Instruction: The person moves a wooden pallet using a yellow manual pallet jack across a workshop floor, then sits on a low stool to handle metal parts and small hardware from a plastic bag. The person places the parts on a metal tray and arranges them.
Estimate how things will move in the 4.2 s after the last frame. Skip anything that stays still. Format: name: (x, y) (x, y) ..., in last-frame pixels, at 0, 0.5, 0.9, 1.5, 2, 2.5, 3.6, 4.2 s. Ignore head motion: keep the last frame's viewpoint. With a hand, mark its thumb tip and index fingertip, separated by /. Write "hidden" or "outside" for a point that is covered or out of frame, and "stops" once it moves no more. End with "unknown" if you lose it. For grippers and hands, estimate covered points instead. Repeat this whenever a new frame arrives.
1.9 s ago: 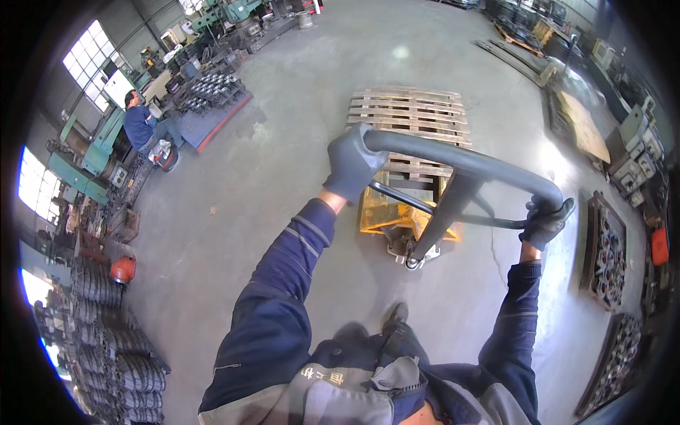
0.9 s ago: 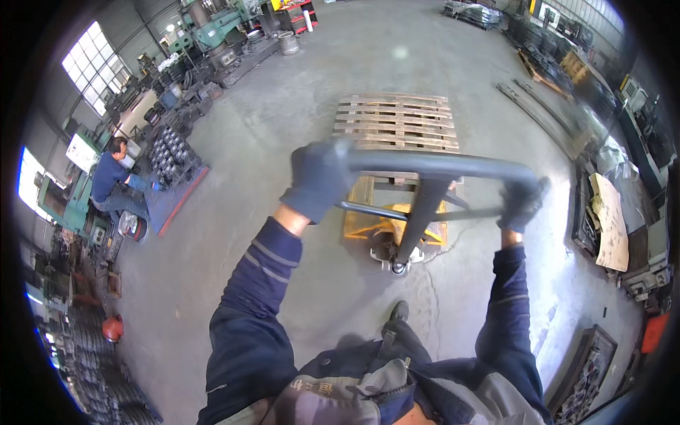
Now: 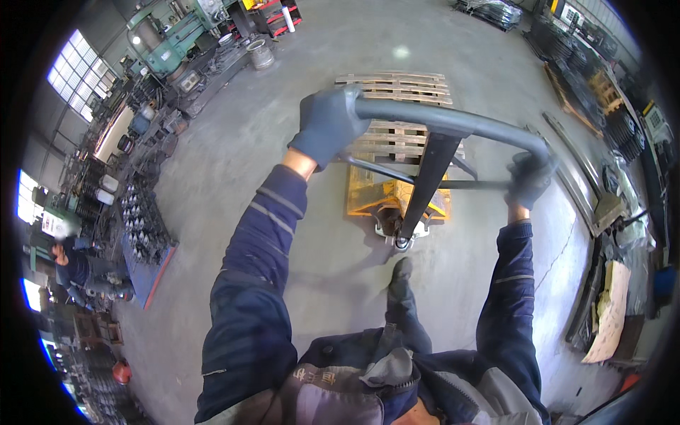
yellow manual pallet jack: (402, 199) (403, 56) (398, 17) outside outside outside outside outside
slatted wooden pallet: (393, 119) (398, 17) outside outside outside outside outside outside
left hand: (368, 116)/(359, 107) (366, 22)/(362, 19) outside outside outside outside outside outside
right hand: (555, 157)/(527, 152) (487, 37)/(466, 40) (451, 4)/(436, 10) outside outside outside outside outside

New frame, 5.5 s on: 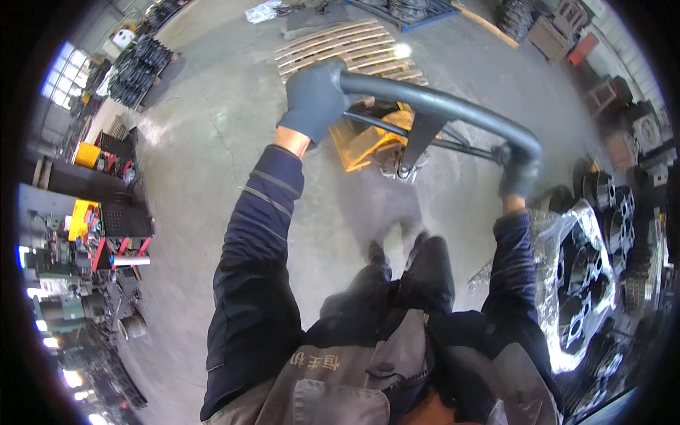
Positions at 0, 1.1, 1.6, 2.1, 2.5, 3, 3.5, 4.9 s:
yellow manual pallet jack: (382, 138) (383, 131) (383, 135) (393, 130) (392, 142) (394, 163) (403, 223) (404, 385)
left hand: (349, 91)/(342, 78) (364, 43)/(358, 34) (373, 56)/(371, 41) (378, 102)/(374, 92) (391, 235)/(388, 224) (411, 346)/(412, 344) (423, 412)/(423, 409) outside
right hand: (524, 142)/(511, 140) (530, 101)/(509, 103) (537, 117)/(519, 116) (555, 140)/(535, 138) (533, 213)/(526, 228) (500, 315)/(506, 318) (509, 375)/(510, 374) outside

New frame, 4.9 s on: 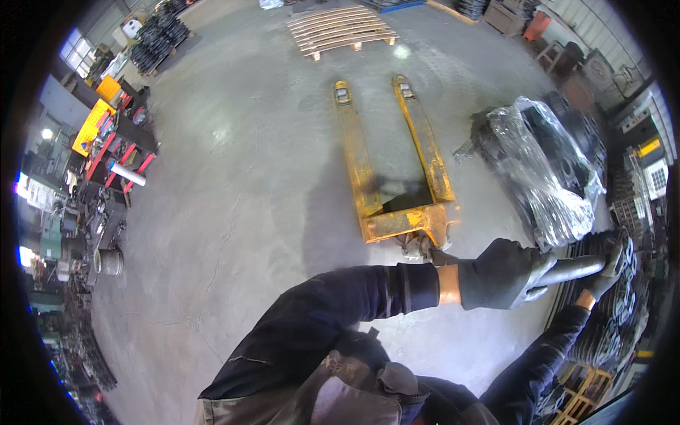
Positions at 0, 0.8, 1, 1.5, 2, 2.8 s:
yellow manual pallet jack: (412, 221) (403, 287) stops
left hand: (534, 293)/(549, 255) (278, 299)/(286, 287) (203, 249)/(204, 242) (167, 165)/(165, 164) (173, 223)/(173, 226) (185, 98)/(180, 101)
right hand: (614, 250)/(615, 240) (432, 389)/(436, 389) (361, 370)/(361, 372) (315, 216)/(313, 221) (273, 92)/(274, 97) (276, 24)/(274, 29)

